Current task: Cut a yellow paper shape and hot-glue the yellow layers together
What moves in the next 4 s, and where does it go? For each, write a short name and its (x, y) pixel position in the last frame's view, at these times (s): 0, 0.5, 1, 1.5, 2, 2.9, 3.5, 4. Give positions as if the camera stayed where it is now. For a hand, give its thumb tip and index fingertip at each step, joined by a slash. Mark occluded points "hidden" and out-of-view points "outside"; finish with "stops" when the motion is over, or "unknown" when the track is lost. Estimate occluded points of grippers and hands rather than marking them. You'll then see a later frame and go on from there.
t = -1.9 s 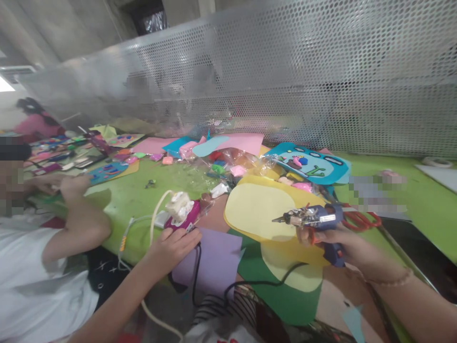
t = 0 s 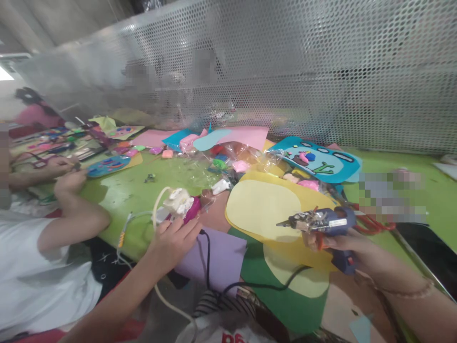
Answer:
blue hot glue gun with black cord: (328, 222) (329, 220) (323, 212) (331, 199) (363, 191) (329, 195) (331, 196) (334, 195)
pale yellow rounded paper cutout: (263, 208) (263, 208) (263, 208) (263, 208) (270, 210) (271, 214) stops
left hand: (194, 233)/(200, 227) (191, 232)/(198, 225) (189, 231)/(198, 225) (225, 247)/(238, 239) (277, 206)/(271, 196) (281, 257)/(289, 228) (282, 247)/(288, 233) (279, 252)/(288, 234)
right hand: (322, 241)/(314, 240) (323, 237)/(314, 237) (315, 226)/(311, 227) (332, 219)/(324, 209) (346, 197)/(344, 193) (319, 200)/(325, 206) (319, 202)/(323, 207) (323, 199)/(324, 202)

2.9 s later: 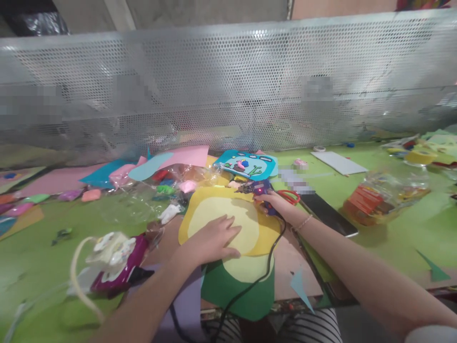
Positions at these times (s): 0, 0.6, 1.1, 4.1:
blue hot glue gun with black cord: (259, 191) (260, 192) (263, 190) (256, 200)
pale yellow rounded paper cutout: (224, 224) (223, 222) (223, 225) (210, 187)
left hand: (239, 260)/(241, 230) (237, 250)/(240, 235) (235, 256)/(240, 236) (198, 200)/(196, 190)
right hand: (254, 197)/(260, 201) (254, 200)/(258, 203) (256, 196)/(259, 198) (253, 212)/(258, 216)

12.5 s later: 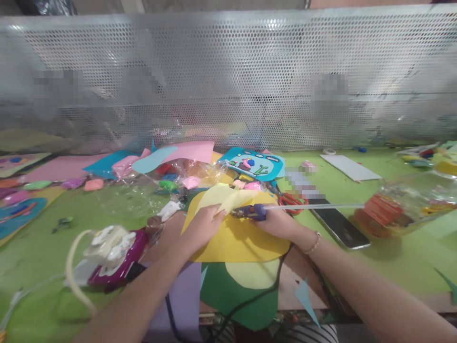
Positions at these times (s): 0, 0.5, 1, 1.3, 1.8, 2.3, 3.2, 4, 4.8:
blue hot glue gun with black cord: (253, 212) (255, 211) (258, 206) (257, 206) (256, 210) (256, 209) (257, 207) (258, 206) (260, 202)
pale yellow rounded paper cutout: (226, 199) (224, 199) (223, 199) (222, 199) (222, 199) (223, 199) (227, 199) (214, 189) (220, 183)
left hand: (225, 210)/(223, 221) (223, 214)/(224, 220) (221, 213)/(221, 219) (220, 212)/(220, 219) (221, 212)/(221, 217) (224, 212)/(223, 218) (224, 210)/(224, 219) (200, 192)/(204, 195) (210, 205)/(217, 181)
right hand: (253, 221)/(253, 219) (256, 219)/(254, 217) (258, 213)/(255, 211) (258, 214)/(255, 211) (256, 218)/(254, 216) (254, 220)/(256, 217) (255, 218)/(256, 215) (253, 218)/(253, 214) (257, 213)/(258, 211)

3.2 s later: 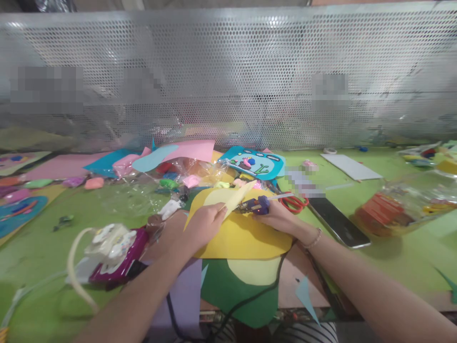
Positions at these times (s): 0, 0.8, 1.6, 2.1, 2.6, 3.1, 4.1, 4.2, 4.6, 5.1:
blue hot glue gun with black cord: (257, 206) (258, 205) (261, 201) (263, 197) (258, 205) stops
pale yellow rounded paper cutout: (227, 198) (214, 188) (221, 182) (219, 192) (218, 200) stops
left hand: (225, 208)/(225, 218) (201, 190)/(205, 193) (211, 204)/(218, 179) unknown

